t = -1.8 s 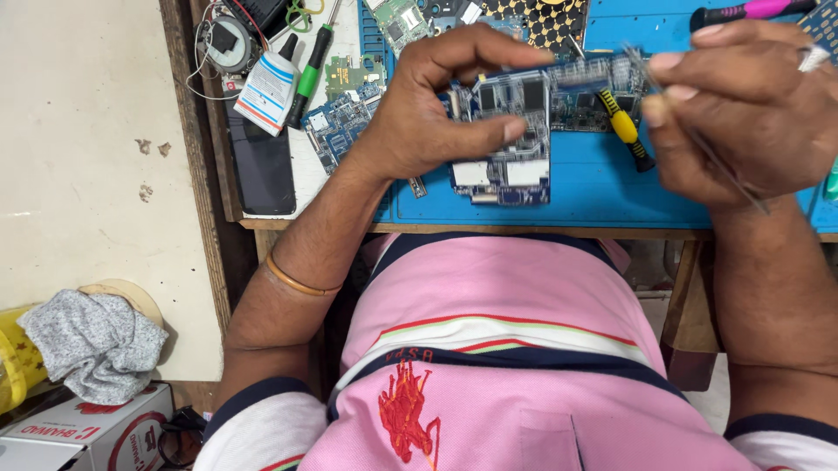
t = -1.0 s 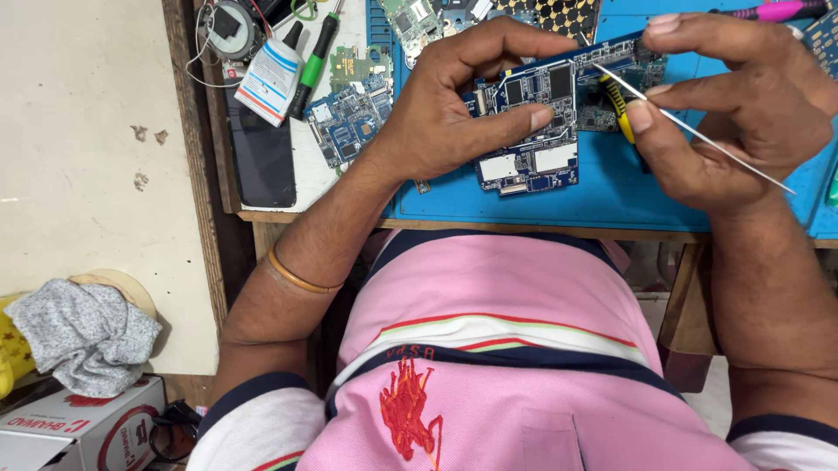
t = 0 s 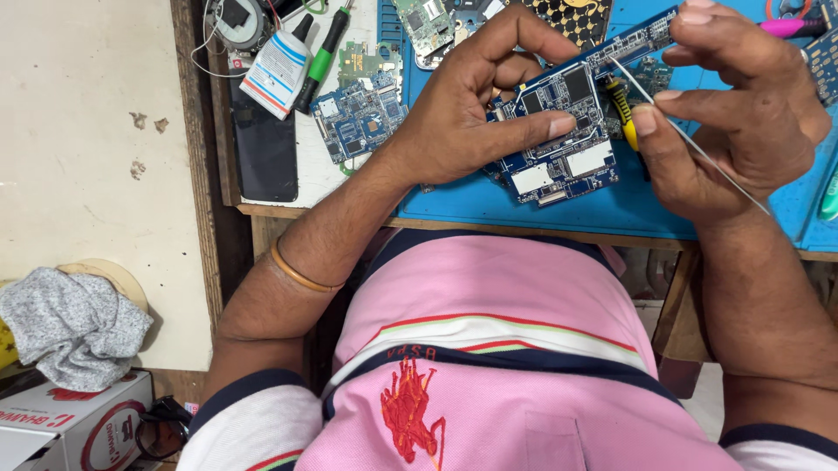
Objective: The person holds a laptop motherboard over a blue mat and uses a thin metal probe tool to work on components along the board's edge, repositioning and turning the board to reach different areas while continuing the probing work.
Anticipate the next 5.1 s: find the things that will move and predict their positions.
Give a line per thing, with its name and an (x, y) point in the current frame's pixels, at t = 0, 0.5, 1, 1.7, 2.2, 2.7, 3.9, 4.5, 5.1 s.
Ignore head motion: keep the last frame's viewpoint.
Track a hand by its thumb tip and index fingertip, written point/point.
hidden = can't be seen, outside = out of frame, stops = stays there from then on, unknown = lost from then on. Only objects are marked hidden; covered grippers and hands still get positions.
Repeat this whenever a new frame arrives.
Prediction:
thin metal probe tool: (690, 139) (671, 136) (694, 121) (675, 138) (670, 138) (676, 136) (682, 122) (690, 128) (684, 137)
right hand: (626, 104)/(664, 88) (618, 103)/(653, 94) (645, 98)/(671, 87) (620, 102)/(659, 92) (621, 108)/(652, 94) (624, 101)/(657, 88) (634, 95)/(657, 84) (632, 104)/(658, 95) (627, 102)/(658, 93)

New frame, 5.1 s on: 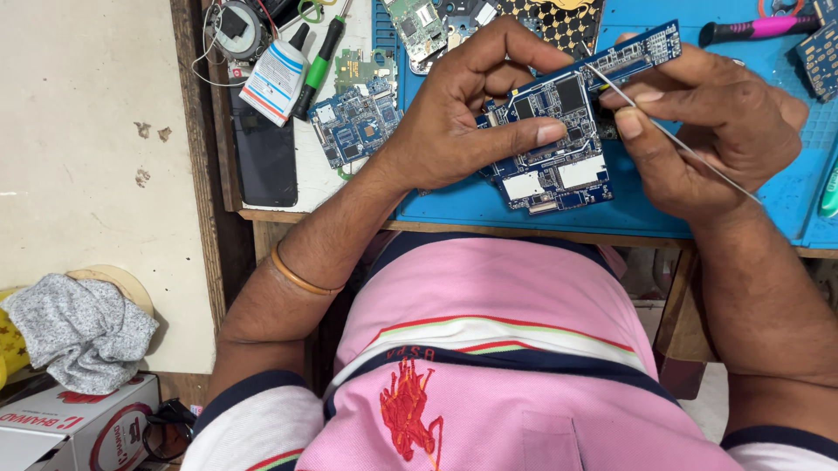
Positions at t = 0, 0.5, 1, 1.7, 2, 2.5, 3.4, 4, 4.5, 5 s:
blue L-shaped motherboard: (555, 132) (550, 131) (551, 132) (554, 123) (553, 124) (551, 127) (545, 131) (523, 132) (520, 150) (520, 151)
thin metal probe tool: (673, 136) (689, 124) (713, 126) (676, 130) (676, 126) (682, 126) (714, 106) (721, 103) (704, 136) (705, 133)
left hand: (555, 132)/(550, 79) (549, 133)/(553, 78) (548, 132)/(551, 75) (554, 126)/(547, 77) (552, 125)/(548, 76) (551, 128)/(545, 79) (544, 127)/(551, 82) (535, 125)/(549, 82) (532, 145)/(551, 107) (528, 146)/(547, 108)
right hand: (616, 103)/(646, 94) (631, 97)/(652, 93) (650, 103)/(669, 90) (616, 102)/(653, 90) (623, 100)/(649, 93) (620, 103)/(646, 91) (659, 101)/(666, 90) (660, 101)/(676, 100) (647, 135)/(668, 123) (647, 136)/(665, 123)

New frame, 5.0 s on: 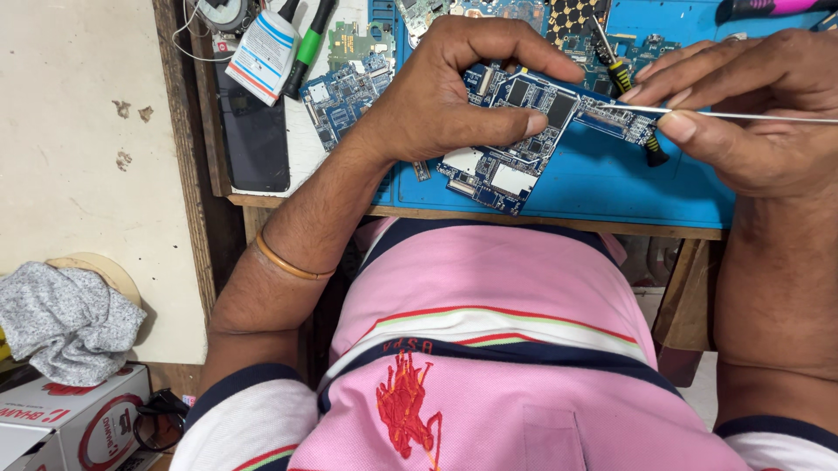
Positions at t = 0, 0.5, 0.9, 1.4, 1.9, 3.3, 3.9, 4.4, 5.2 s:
blue L-shaped motherboard: (526, 132) (527, 124) (529, 104) (541, 82) (593, 77) (583, 30) (595, 28) (609, 57) (602, 68)
thin metal probe tool: (724, 115) (722, 122) (705, 114) (707, 108) (728, 88) (759, 80) (759, 58) (756, 26) (774, 36)
left hand: (536, 128)/(557, 86) (541, 119)/(564, 71) (543, 92)/(561, 39) (548, 72)/(559, 11) (563, 137)/outside (542, 62)/outside (530, 42)/outside (548, 82)/outside (536, 135)/outside
right hand: (662, 118)/(682, 105) (642, 107)/(674, 106) (639, 89)/(677, 91) (646, 74)/(679, 58) (678, 58)/(708, 41) (689, 58)/(722, 41) (699, 55)/(725, 45) (720, 47)/(733, 47) (718, 59)/(699, 55)

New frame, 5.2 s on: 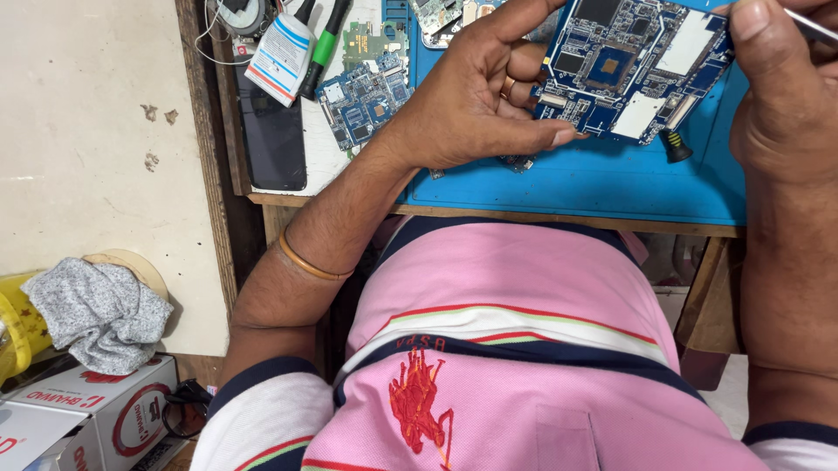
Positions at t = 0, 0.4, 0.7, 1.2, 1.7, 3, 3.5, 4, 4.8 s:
blue L-shaped motherboard: (623, 60) (623, 62) (624, 62) (617, 26) (617, 16) outside outside outside outside
thin metal probe tool: (809, 22) (808, 22) (810, 28) (823, 25) (802, 36) (790, 92) (804, 78) (801, 77) (780, 77)
left hand: (554, 130)/outside (560, 132)/outside (555, 135)/outside (571, 110)/outside (568, 105)/outside (568, 82)/outside stops
right hand: (747, 49)/(727, 44) (753, 53)/(728, 36) (752, 58)/(729, 32) (762, 54)/(747, 21) (757, 58)/(757, 33) (716, 65)/(743, 47) (736, 50)/(762, 33) (734, 47)/(762, 28) (728, 41)/(749, 28)

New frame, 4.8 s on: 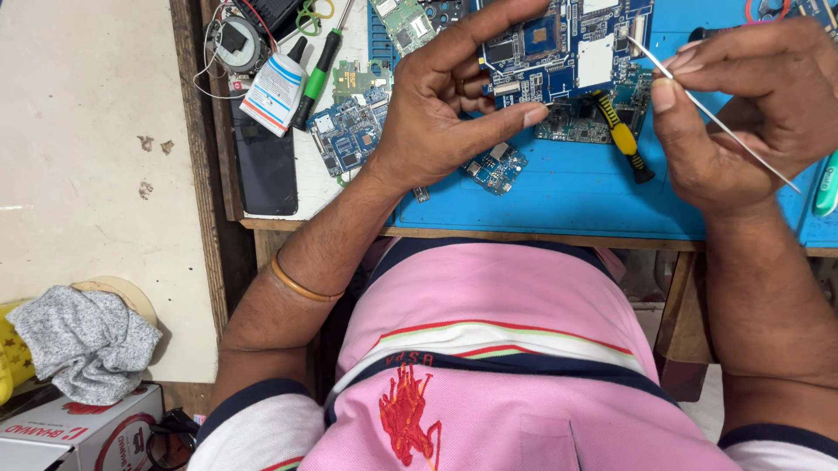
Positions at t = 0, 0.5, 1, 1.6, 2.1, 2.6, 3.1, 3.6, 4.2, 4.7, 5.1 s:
blue L-shaped motherboard: (557, 35) (564, 44) (577, 43) (573, 53) (576, 58) (576, 58) (577, 56) (585, 66) (550, 103) (558, 109) (560, 113)
thin metal probe tool: (712, 115) (718, 111) (711, 100) (708, 95) (709, 95) (715, 94) (717, 89) (721, 88) (692, 116) (699, 109) (694, 115)
left hand: (532, 120)/(523, 24) (523, 108)/(531, 35) (530, 110)/outside (537, 131)/outside (541, 142)/(511, 3) (549, 144)/(539, 21) (550, 144)/(544, 89) (549, 143)/(520, 113) (526, 83)/outside (528, 99)/outside (532, 105)/outside
right hand: (667, 85)/(683, 73) (645, 99)/(667, 93) (661, 86)/(681, 75) (660, 88)/(680, 69) (660, 92)/(679, 76) (663, 89)/(686, 72) (666, 80)/(687, 61) (674, 93)/(698, 84) (638, 116)/(658, 98) (641, 104)/(658, 91) (634, 107)/(654, 90)

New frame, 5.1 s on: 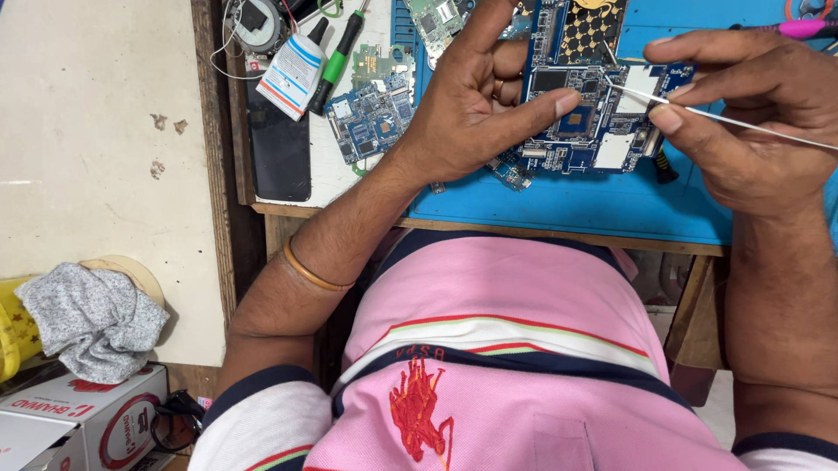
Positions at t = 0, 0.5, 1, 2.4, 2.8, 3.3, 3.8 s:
blue L-shaped motherboard: (589, 111) (589, 119) (582, 138) (583, 125) (581, 131) (573, 120) (578, 130)
thin metal probe tool: (727, 119) (729, 119) (725, 134) (725, 132) (724, 132) (706, 144) (721, 123)
left hand: (562, 102)/outside (563, 110)/outside (564, 124)/(562, 7) (560, 107)/outside (561, 114)/outside (553, 100)/outside (563, 116)/outside
right hand: (665, 108)/(687, 92) (666, 108)/(688, 95) (661, 128)/(674, 119) (664, 123)/(687, 111) (662, 128)/(683, 120) (629, 122)/(665, 119) (640, 118)/(667, 110)

